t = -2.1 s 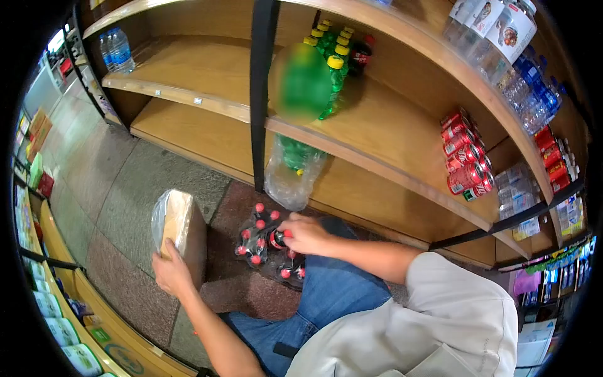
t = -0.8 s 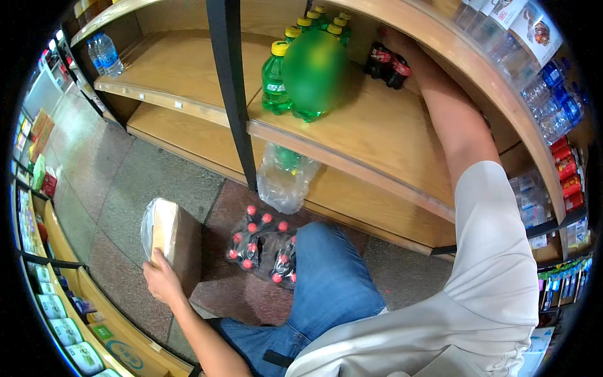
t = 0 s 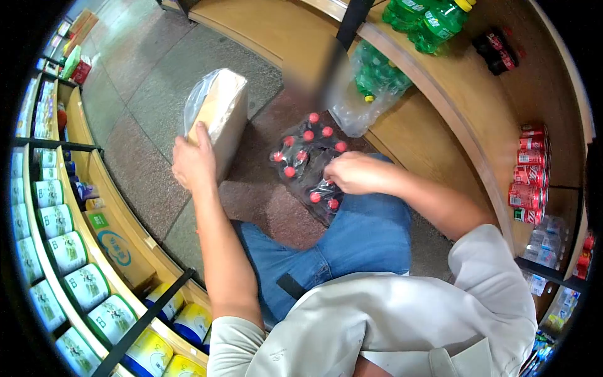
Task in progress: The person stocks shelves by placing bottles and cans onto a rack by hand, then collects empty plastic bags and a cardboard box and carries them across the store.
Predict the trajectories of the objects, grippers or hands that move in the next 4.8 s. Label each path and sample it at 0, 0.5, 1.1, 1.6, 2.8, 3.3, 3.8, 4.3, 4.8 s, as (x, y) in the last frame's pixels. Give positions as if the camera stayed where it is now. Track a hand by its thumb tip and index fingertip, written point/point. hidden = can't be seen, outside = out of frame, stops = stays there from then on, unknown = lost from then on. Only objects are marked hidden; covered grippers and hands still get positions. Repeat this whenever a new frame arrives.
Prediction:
cardboard box lined with a plastic bag: (219, 121) (214, 117) (222, 94) (214, 114) (217, 116) (225, 112) (225, 110) (230, 115) (223, 116)
pair of small cola bottles: hidden (309, 152) (316, 137) (408, 154) (494, 56) stops
pair of green Sprite bottles: hidden hidden hidden hidden hidden hidden (378, 69) (366, 71) (349, 95)
left hand: (201, 125)/(183, 139) (202, 110)/(185, 127) (200, 116)/(184, 129) (194, 118)/(177, 131) (199, 120)/(183, 136) (208, 122)/(191, 136) (208, 121)/(190, 135) (215, 125)/(201, 139) (208, 121)/(192, 135)
right hand: (336, 178)/(333, 179) (289, 158)/(314, 129) (306, 139)/(311, 136) (468, 136)/(475, 123) (514, 45)/(517, 35) (358, 88)/(365, 94) (381, 59)/(388, 59) (394, 56)/(400, 54) (368, 102)/(370, 94)

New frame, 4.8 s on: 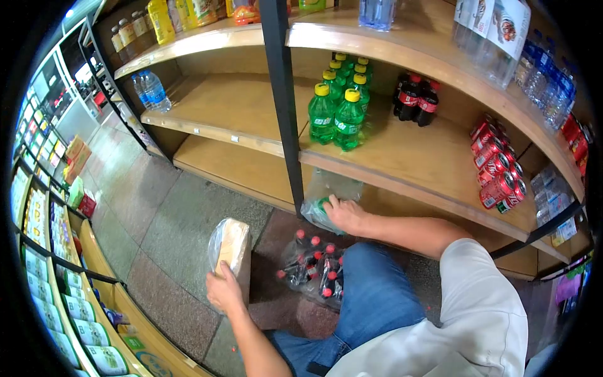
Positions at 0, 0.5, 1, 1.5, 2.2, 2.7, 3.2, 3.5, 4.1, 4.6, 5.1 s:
cardboard box lined with a plastic bag: (232, 257) (228, 256) (227, 254) (227, 259) (224, 257) (216, 263) stops
clear plastic wrap of the Sprite pack: (330, 200) (337, 208) (336, 216) (336, 216) (336, 216) (335, 205) (338, 208) (342, 211) (341, 216) (344, 238) (346, 236)
pair of green Sprite bottles: (323, 207) (336, 213) (352, 223) (390, 102) (380, 88) (380, 86) (380, 86) (380, 86) hidden hidden hidden
green Sprite bottle with yellow cap: hidden hidden hidden (334, 211) (334, 211) (335, 213) (333, 228) (393, 149) (379, 97) stops
left hand: (222, 263)/(213, 275) (219, 261)/(211, 275) (216, 263)/(206, 274) (215, 261)/(206, 273) (213, 263)/(203, 275) (197, 269)/(182, 276) (242, 250)/(231, 244) (350, 255)/(343, 227) (344, 259)/(344, 255) (367, 281)/(367, 277) (385, 298)/(383, 290)
right hand: (334, 210)/(334, 203) (353, 233)/(346, 226) (356, 209)/(355, 191) (383, 68)/(386, 54) (377, 63)/(387, 63) (333, 226)/(340, 225) (343, 236)/(337, 218) (401, 126)/(416, 128) (382, 120)/(382, 116) (359, 248)/(355, 251) (333, 213)/(341, 189)

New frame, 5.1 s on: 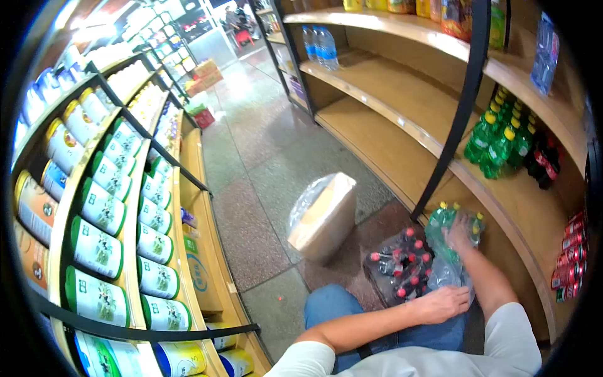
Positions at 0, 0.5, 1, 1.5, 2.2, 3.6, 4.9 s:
clear plastic wrap of the Sprite pack: (450, 250) (447, 243) (446, 246) (442, 249) (407, 279) (410, 272) (404, 276)
pair of green Sprite bottles: hidden hidden hidden (450, 232) (417, 265) (524, 206) (514, 173)
left hand: (456, 314)/(459, 306) (449, 309)/(451, 303) (447, 304)/(446, 298) (446, 290)/(442, 283) (415, 259)/(400, 245) (396, 241)/(385, 249) (406, 245)/(393, 252)
right hand: (446, 227)/(461, 210) (442, 214)/(457, 200) (442, 224)/(448, 210) (442, 234)/(438, 228) (400, 276)/(395, 269) (541, 189)/(548, 182) (421, 271)/(415, 266)

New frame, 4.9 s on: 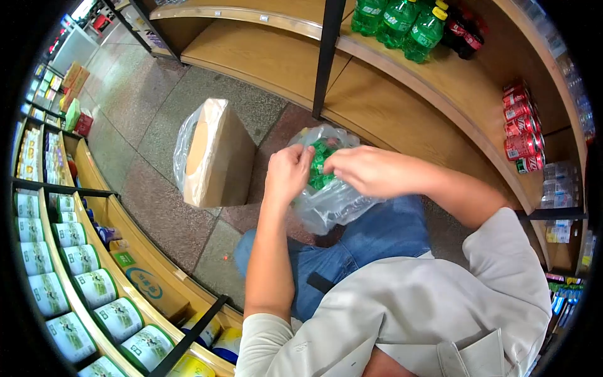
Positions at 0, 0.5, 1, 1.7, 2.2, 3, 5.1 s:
clear plastic wrap of the Sprite pack: (327, 184) (331, 171) (333, 181) (341, 191) (338, 189) (340, 190) (347, 185)
pair of green Sprite bottles: hidden hidden hidden (334, 172) (335, 169) (346, 185) (449, 22)
left hand: (311, 149)/(301, 162) (321, 151)/(308, 165) (335, 152)/(328, 168) (326, 172)/(311, 177) (271, 149)/(269, 157) (280, 137)/(287, 139) (289, 138)/(295, 144)
right hand: (342, 175)/(332, 171) (325, 157)/(321, 149) (308, 165)/(307, 160) (345, 176)/(332, 162) (349, 170)/(339, 162) (364, 204)/(347, 192) (464, 8)/(470, 7)

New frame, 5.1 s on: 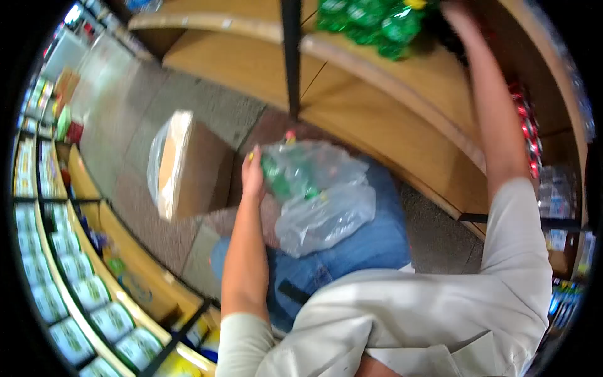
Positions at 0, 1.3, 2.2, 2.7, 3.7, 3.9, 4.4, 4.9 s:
clear plastic wrap of the Sprite pack: (318, 193) (326, 210) (309, 194) (292, 201) (348, 199) (341, 184) (347, 186) (359, 214)
pair of green Sprite bottles: (432, 13) outside hidden hidden hidden hidden hidden hidden
green Sprite bottle with yellow cap: hidden (468, 58) (429, 4) stops
green Sprite bottle with yellow cap: hidden hidden (308, 192) (328, 204) (376, 233) (350, 198) (382, 218) (486, 58)
left hand: (257, 148)/(264, 153) (316, 168)/(306, 169) (293, 166)/(283, 177) (299, 170)/(295, 184) (303, 173)/(299, 168) (326, 192)/(305, 153) (333, 196)/(347, 177) (336, 263)/(352, 217)
right hand: outside (462, 88)/(462, 60) (364, 174)/(348, 177) (285, 197)/(282, 191) (390, 240)/(376, 211) (372, 221)/(366, 177) (405, 232)/(402, 192) (484, 75)/(488, 46)

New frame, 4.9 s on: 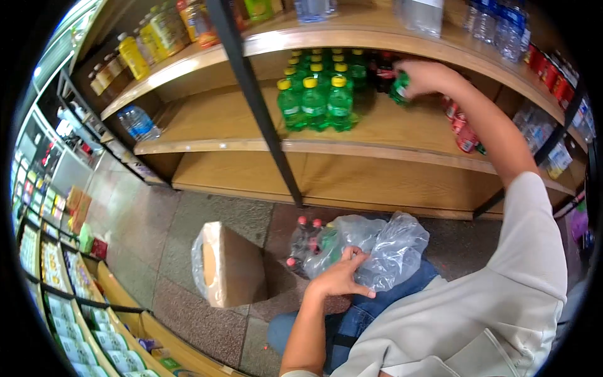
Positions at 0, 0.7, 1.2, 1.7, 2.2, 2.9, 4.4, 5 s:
clear plastic wrap of the Sprite pack: (372, 251) (366, 253) (358, 257) (358, 258) (359, 258) (360, 259) (346, 252) (348, 253)
green Sprite bottle with yellow cap: (400, 87) (355, 77) stops
left hand: (370, 294)/(369, 255) (364, 295)/(368, 259) (364, 284)/(365, 269) (365, 284)/(367, 268) (367, 283)/(367, 268) (358, 274)/(358, 270) (304, 245)/(302, 256) (311, 249)/(316, 249)
right hand: (407, 98)/(401, 74) (374, 68)/(379, 68) (357, 79)/(341, 89) (354, 78)/(340, 87) (356, 81)/(351, 90) (367, 95)/(368, 93) (322, 244)/(314, 240) (332, 253)/(323, 247)

